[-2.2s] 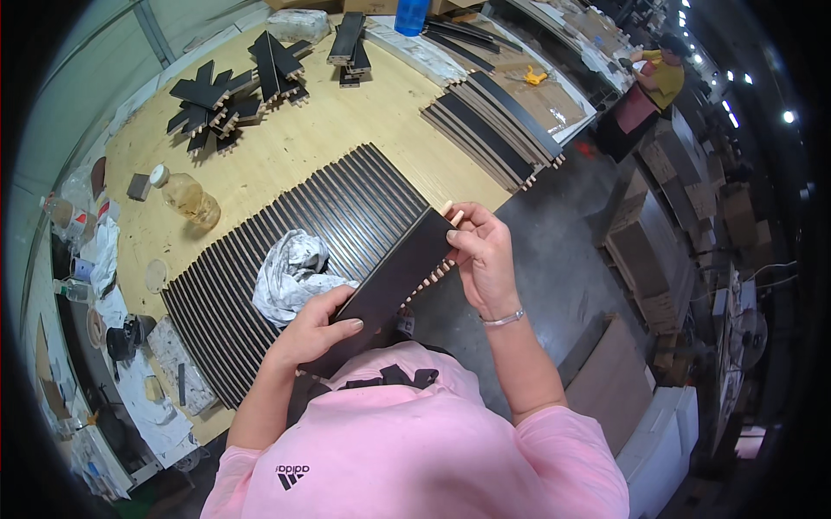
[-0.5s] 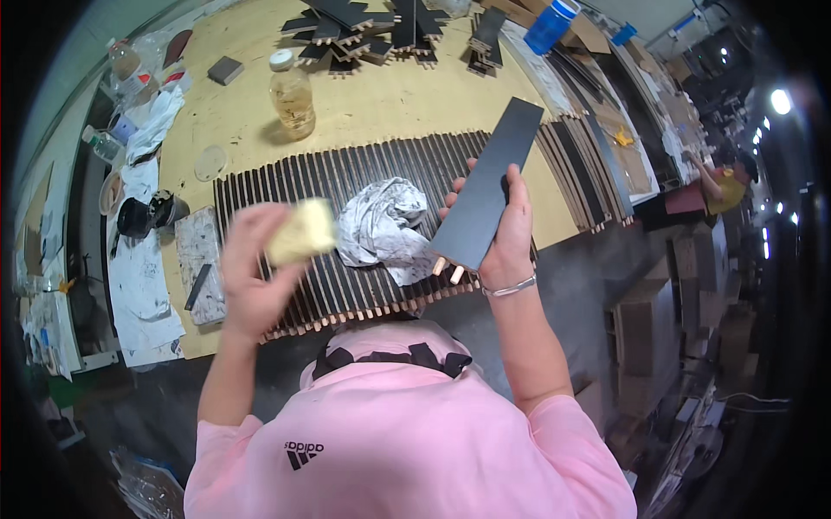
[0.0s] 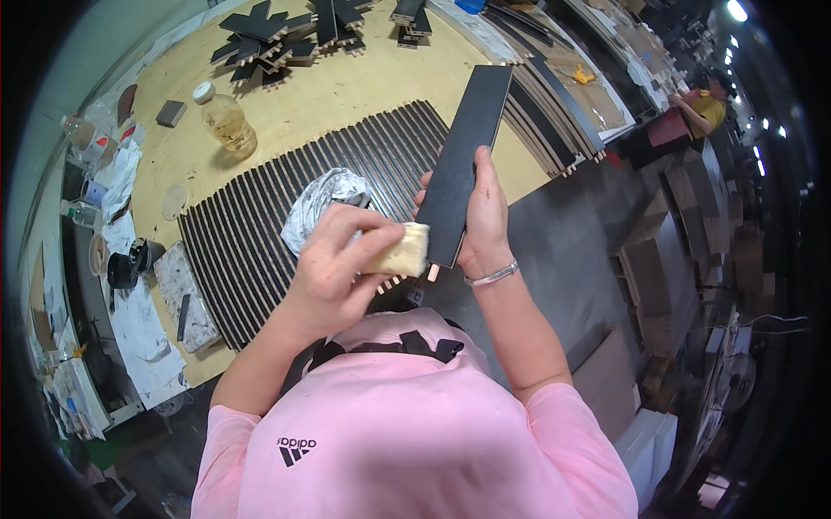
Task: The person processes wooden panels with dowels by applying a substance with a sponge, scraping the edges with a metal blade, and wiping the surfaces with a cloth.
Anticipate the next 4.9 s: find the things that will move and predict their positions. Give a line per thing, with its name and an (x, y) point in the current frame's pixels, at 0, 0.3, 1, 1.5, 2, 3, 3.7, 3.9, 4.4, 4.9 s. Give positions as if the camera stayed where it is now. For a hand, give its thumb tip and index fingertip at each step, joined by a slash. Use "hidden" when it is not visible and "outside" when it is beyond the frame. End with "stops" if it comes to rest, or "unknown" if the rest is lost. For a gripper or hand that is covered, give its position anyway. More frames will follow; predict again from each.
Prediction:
black wooden panel with dowels: (464, 162) (478, 164) (485, 164) (494, 167) (491, 173) (484, 172) (471, 170) (467, 169) (394, 179) (398, 184)
yellow sponge: (399, 249) (429, 256) (428, 255) (377, 237) (359, 229) (437, 258) (345, 238) (247, 231) (152, 321) (150, 328)
stained white cloth: (322, 205) (322, 205) (322, 205) (322, 205) (322, 205) (322, 205) (322, 205) (322, 205) (322, 205) (337, 218)
left hand: (388, 275)/(401, 234) (405, 277)/(424, 241) (407, 278)/(428, 239) (367, 259)/(384, 225) (349, 259)/(352, 212) (415, 278)/(433, 242) (335, 265)/(346, 226) (245, 256)/(232, 223) (154, 315)/(135, 304) (361, 236)/(356, 196)
right hand: (482, 149)/(441, 157) (497, 153)/(455, 158) (503, 157)/(459, 157) (517, 160)/(472, 155) (503, 158)/(483, 155) (513, 148)/(464, 139) (508, 146)/(449, 133) (500, 146)/(435, 137) (427, 162)/(366, 169) (420, 189)/(385, 189)

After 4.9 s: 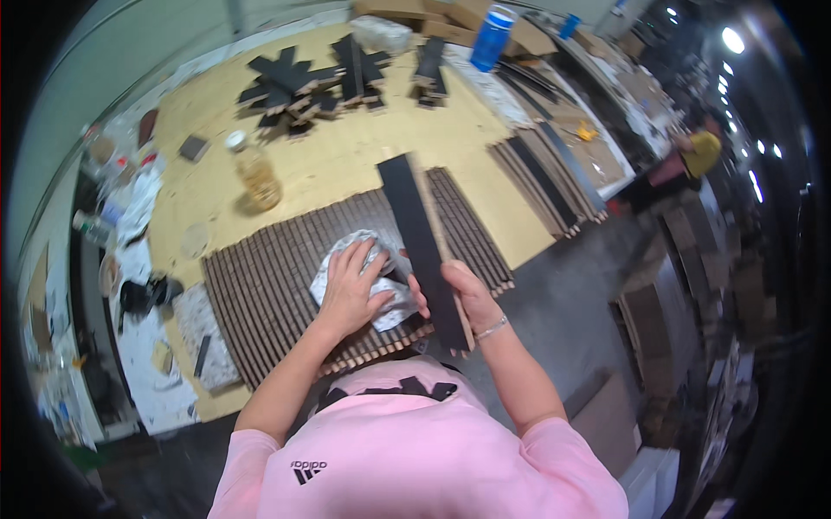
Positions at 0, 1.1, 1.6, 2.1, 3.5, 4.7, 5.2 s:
black wooden panel with dowels: (426, 254) (576, 170) stops
black wooden panel with dowels: (475, 226) (478, 227) (517, 219) (471, 225) (415, 272) (420, 273) (428, 274)
stained white cloth: (364, 278) (367, 282) (364, 282) (479, 276) (332, 261) stops
flat dark metal blade: (203, 356) (203, 356) (203, 356) (203, 356) (204, 349) (420, 260) (433, 281)
left hand: (384, 294)/(381, 258) (383, 297)/(384, 268) (364, 288)/(375, 270) (461, 314)/(484, 299) (204, 349)/(200, 341) (411, 266)/(409, 263) (429, 313)/(434, 308)
right hand: (444, 259)/(411, 255) (470, 219)/(471, 234) (519, 218)/(509, 219) (495, 224)/(459, 216) (442, 252)/(406, 267) (443, 337)/(444, 341) (441, 335)/(440, 340)

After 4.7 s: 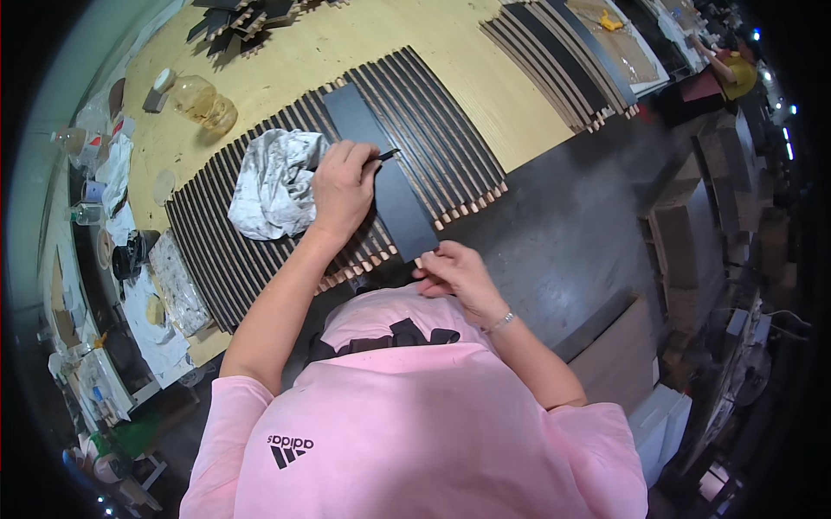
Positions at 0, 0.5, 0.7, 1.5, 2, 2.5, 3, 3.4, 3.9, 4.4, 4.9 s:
black wooden panel with dowels: (383, 175) (380, 177) (381, 177) (394, 186) (391, 180) (389, 178) (382, 175) (395, 174) (413, 185) (404, 177) (401, 175)
flat dark metal blade: (382, 158) (399, 184) (405, 194) (332, 110) (372, 148) (417, 194) (309, 118) (296, 112) (395, 148) (405, 199) (415, 252)
left hand: (378, 168)/(373, 164) (403, 224)/(409, 218) (386, 202)/(391, 199) (326, 120)/(322, 119) (419, 228)/(426, 226) (409, 217)/(413, 211) (313, 128)/(309, 124) (299, 122)/(295, 118) (383, 165)/(383, 167) (433, 252)/(438, 248) (399, 266)/(402, 258)
right hand: (426, 253)/(429, 258) (423, 251)/(424, 256) (427, 254)/(426, 256) (444, 260)/(438, 260) (446, 253)/(442, 254) (447, 254)/(442, 253) (425, 265)/(450, 221) (454, 248)/(445, 246) (473, 241)/(444, 269) (468, 235)/(436, 261) (462, 226)/(429, 255)

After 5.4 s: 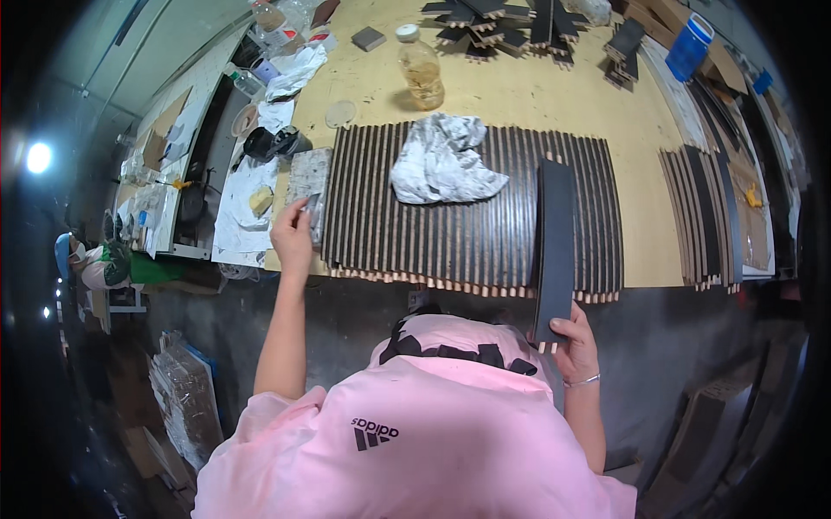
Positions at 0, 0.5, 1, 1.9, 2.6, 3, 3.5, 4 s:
black wooden panel with dowels: (556, 252) (486, 168) (440, 180) (413, 180) (449, 181) (455, 194) (410, 202) (401, 224)
yellow sponge: (261, 200) (261, 200) (261, 200) (268, 197) (332, 222) (335, 213) (350, 276) (344, 177)
left hand: (309, 212)/(308, 200) (358, 217)/(369, 208) (377, 244)/(385, 250) (271, 201)/(264, 186) (332, 237)/(333, 207) (337, 234)/(344, 204) (341, 281)/(356, 269) (341, 199)/(354, 182)
right hand: (553, 313)/(546, 300) (450, 218)/(452, 206) (437, 182)/(432, 172) (402, 184)/(403, 184) (445, 168)/(437, 173) (459, 181)/(441, 188) (412, 194)/(407, 200) (401, 222)/(401, 219)

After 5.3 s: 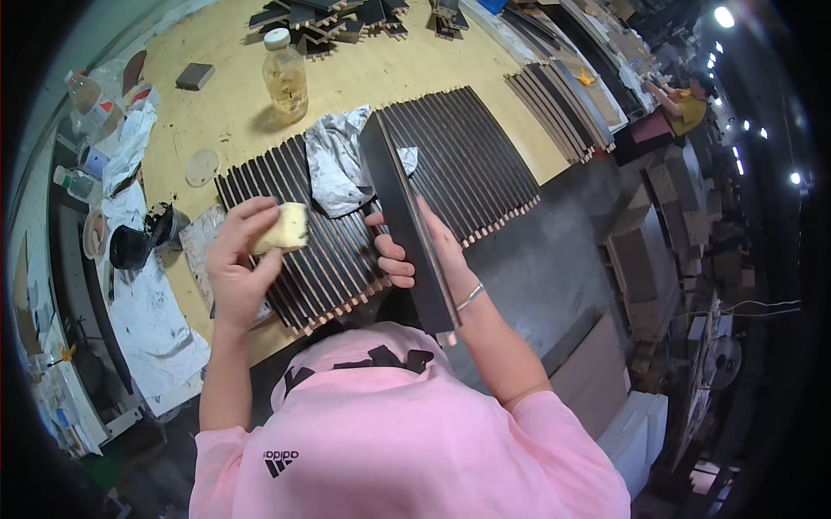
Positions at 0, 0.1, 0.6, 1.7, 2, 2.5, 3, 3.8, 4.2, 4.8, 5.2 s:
black wooden panel with dowels: (409, 223) (404, 227) (371, 245) (403, 289) (410, 267) (418, 250) (481, 266) (470, 218) (460, 210) (504, 200) (490, 190)
yellow sponge: (282, 228) (325, 244) (435, 288) (330, 189) (142, 271) hidden hidden hidden hidden hidden hidden
stained white cloth: (345, 160) (345, 160) (345, 160) (345, 160) (345, 160) (345, 160) (383, 152) (464, 81) (540, 193) (564, 270) (570, 271)
left hand: (272, 253)/(274, 213) (313, 272)/(328, 233) (385, 308)/(417, 286) (302, 204)/(310, 171) (174, 270)/(161, 246) (273, 201)/(271, 165) (349, 171)/(364, 145) (424, 86)/(426, 72) (467, 201)/(493, 184) (492, 253)/(515, 233) (507, 278)/(521, 251)
right hand: (420, 200)/(374, 222) (412, 199)/(367, 227) (381, 213)/(349, 228) (411, 271)/(377, 306) (423, 249)/(382, 288) (428, 227)/(389, 255) (497, 251)/(458, 262) (477, 199)/(442, 225) (470, 198)/(439, 222) (514, 197)/(484, 191) (493, 223)/(479, 218)

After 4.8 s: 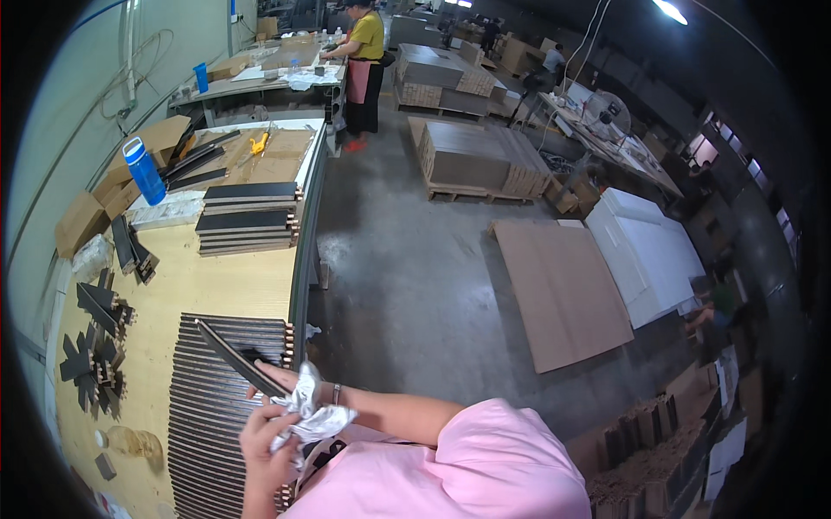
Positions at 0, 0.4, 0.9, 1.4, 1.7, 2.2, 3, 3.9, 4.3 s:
black wooden panel with dowels: (262, 376) (240, 398) (282, 436) (284, 432) (282, 408) (258, 384) (263, 326) (247, 348) (273, 387)
stained white cloth: (309, 414) (316, 405) (227, 397) (168, 394) (212, 399) (287, 384) (276, 410) (305, 410) (171, 365)
left hand: (283, 438)/(275, 411) (310, 435)/(294, 411) (206, 409)/(201, 400) (157, 395)/(157, 389) (175, 388)/(157, 364) (289, 411)/(281, 403) (261, 425)/(255, 413) (309, 425)/(304, 404) (179, 380)/(168, 367)
right hand: (263, 367)/(247, 390) (267, 411)/(259, 418) (251, 413)/(266, 449) (294, 438)/(267, 434) (257, 383)/(250, 403) (251, 360)/(244, 376) (264, 312)/(258, 328) (253, 321)/(239, 360) (275, 360)/(263, 392)

